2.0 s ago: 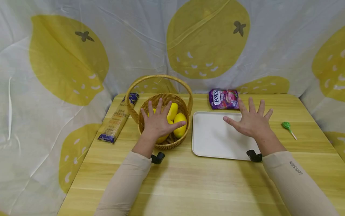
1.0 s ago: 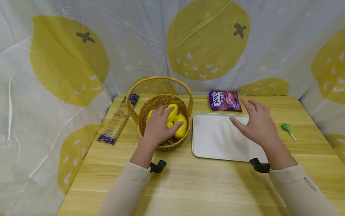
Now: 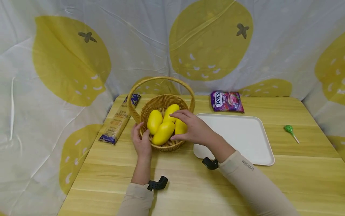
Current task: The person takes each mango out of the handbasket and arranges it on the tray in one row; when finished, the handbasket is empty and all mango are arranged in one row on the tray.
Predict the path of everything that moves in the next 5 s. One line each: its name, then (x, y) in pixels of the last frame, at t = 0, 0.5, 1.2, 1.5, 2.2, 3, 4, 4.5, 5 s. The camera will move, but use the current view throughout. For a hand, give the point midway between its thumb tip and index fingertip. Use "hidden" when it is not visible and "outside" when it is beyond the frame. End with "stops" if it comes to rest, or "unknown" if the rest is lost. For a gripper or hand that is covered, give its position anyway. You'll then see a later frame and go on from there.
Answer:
yellow mango: (163, 133) (162, 132) (161, 133) (160, 133) (161, 133) (164, 126) (184, 143) (200, 144) (210, 125)
right hand: (168, 128) (158, 130) (157, 132) (157, 132) (157, 133) (165, 126) (182, 138) (196, 134) (210, 117)

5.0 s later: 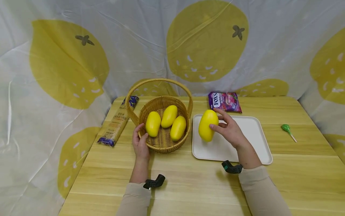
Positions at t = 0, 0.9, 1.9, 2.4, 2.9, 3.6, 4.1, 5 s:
yellow mango: (208, 125) (202, 128) (199, 131) (199, 131) (198, 126) stops
right hand: (208, 118) (203, 122) (201, 124) (202, 124) (203, 123) (161, 122) (143, 119) (143, 122)

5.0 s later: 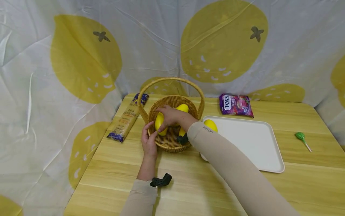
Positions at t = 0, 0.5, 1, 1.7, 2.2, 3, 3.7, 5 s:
yellow mango: (161, 123) (161, 123) (161, 124) (161, 124) (162, 117) (176, 126) (201, 150) (227, 135)
right hand: (153, 120) (153, 121) (153, 124) (153, 124) (155, 117) (171, 125) (192, 140) (222, 126)

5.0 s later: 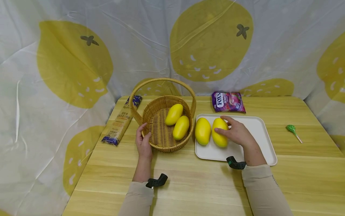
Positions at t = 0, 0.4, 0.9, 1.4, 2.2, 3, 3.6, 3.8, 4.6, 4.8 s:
yellow mango: (181, 128) (181, 128) (181, 128) (181, 128) (181, 128) (181, 128) (177, 131) (167, 135) (159, 137) (160, 137)
right hand: (215, 123) (214, 124) (213, 124) (214, 124) (214, 124) (195, 128) (164, 123) (161, 123) (152, 132) (151, 132)

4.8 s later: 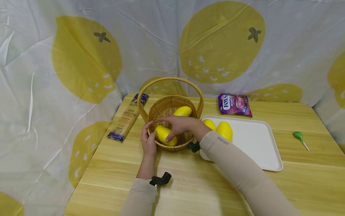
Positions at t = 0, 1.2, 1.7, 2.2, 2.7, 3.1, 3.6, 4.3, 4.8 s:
yellow mango: (166, 136) (166, 136) (166, 136) (170, 129) (179, 127) (194, 130) (203, 141) (230, 137) (244, 129)
right hand: (157, 130) (158, 134) (159, 136) (164, 129) (175, 125) (192, 128) (201, 137) (224, 132) (241, 119)

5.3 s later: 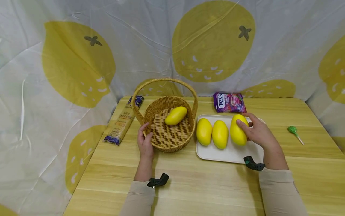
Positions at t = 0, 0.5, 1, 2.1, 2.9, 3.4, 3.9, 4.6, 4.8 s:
right hand: (237, 118) (234, 122) (233, 123) (233, 125) (235, 122) (208, 128) (174, 121) (160, 114) (161, 115)

